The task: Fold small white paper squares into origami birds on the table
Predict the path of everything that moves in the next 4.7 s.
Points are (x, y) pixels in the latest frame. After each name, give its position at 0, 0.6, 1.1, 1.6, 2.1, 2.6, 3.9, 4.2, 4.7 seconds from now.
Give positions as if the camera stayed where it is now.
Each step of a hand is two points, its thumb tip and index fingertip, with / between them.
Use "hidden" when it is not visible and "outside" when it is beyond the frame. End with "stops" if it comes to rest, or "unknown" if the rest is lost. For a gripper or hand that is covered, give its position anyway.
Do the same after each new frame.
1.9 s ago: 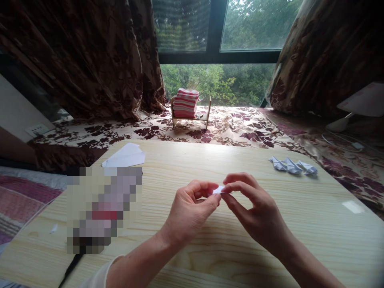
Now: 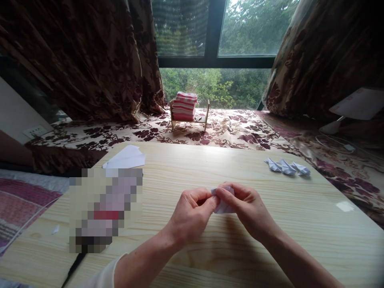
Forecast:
partly folded white origami paper: (222, 202) (219, 205) (221, 198) (215, 186) (215, 195) (217, 191) (216, 193) (218, 195) (211, 197)
left hand: (222, 197)/(222, 212) (214, 193)/(209, 206) (226, 201)/(217, 216) (222, 194)/(216, 212) (225, 206)/(215, 221) (225, 202)/(220, 215) (215, 191)/(217, 205) (216, 195)/(223, 201) (210, 188)/(214, 197)
right hand: (218, 191)/(215, 198) (215, 193)/(212, 201) (220, 190)/(216, 198) (223, 186)/(223, 199) (220, 192)/(221, 205) (235, 178)/(235, 201) (226, 189)/(223, 185) (223, 191)/(222, 183) (226, 192)/(219, 188)

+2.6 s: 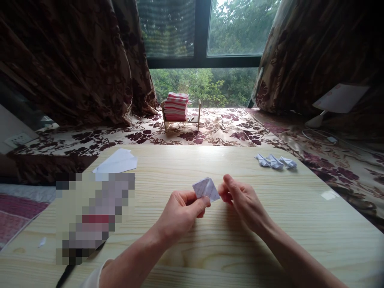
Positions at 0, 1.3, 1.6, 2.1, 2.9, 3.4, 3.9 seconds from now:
partly folded white origami paper: (206, 190) (205, 192) (206, 193) (200, 196) (195, 196) (198, 200) (199, 202)
left hand: (213, 200)/(209, 213) (203, 190)/(206, 203) (204, 194)/(211, 199) (199, 187)/(203, 195) (198, 185)/(201, 197) (199, 188)/(203, 201) (201, 190)/(202, 206)
right hand: (221, 176)/(224, 198) (214, 187)/(212, 183) (211, 189)/(210, 182) (214, 190)/(207, 187) (210, 198)/(202, 192) (210, 199)/(201, 196) (209, 197)/(201, 198)

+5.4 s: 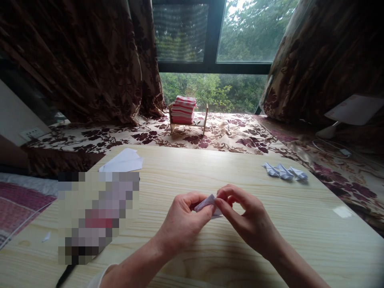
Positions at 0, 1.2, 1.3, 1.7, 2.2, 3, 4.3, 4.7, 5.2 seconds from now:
partly folded white origami paper: (209, 206) (219, 209) (221, 209) (222, 210) (221, 211) (220, 213) (213, 212) stops
left hand: (218, 206)/(221, 211) (209, 200)/(218, 199) (210, 201)/(220, 200) (212, 203)/(219, 200) (211, 203)/(222, 203) (211, 211)/(221, 205) (207, 202)/(206, 207) (208, 200)/(205, 205) (207, 200)/(204, 199)
right hand: (218, 201)/(219, 204) (222, 194)/(223, 205) (222, 194)/(222, 205) (223, 194)/(222, 204) (222, 195)/(221, 206) (220, 197)/(220, 208) (214, 200)/(212, 210) (214, 199)/(212, 207) (214, 199)/(211, 205)

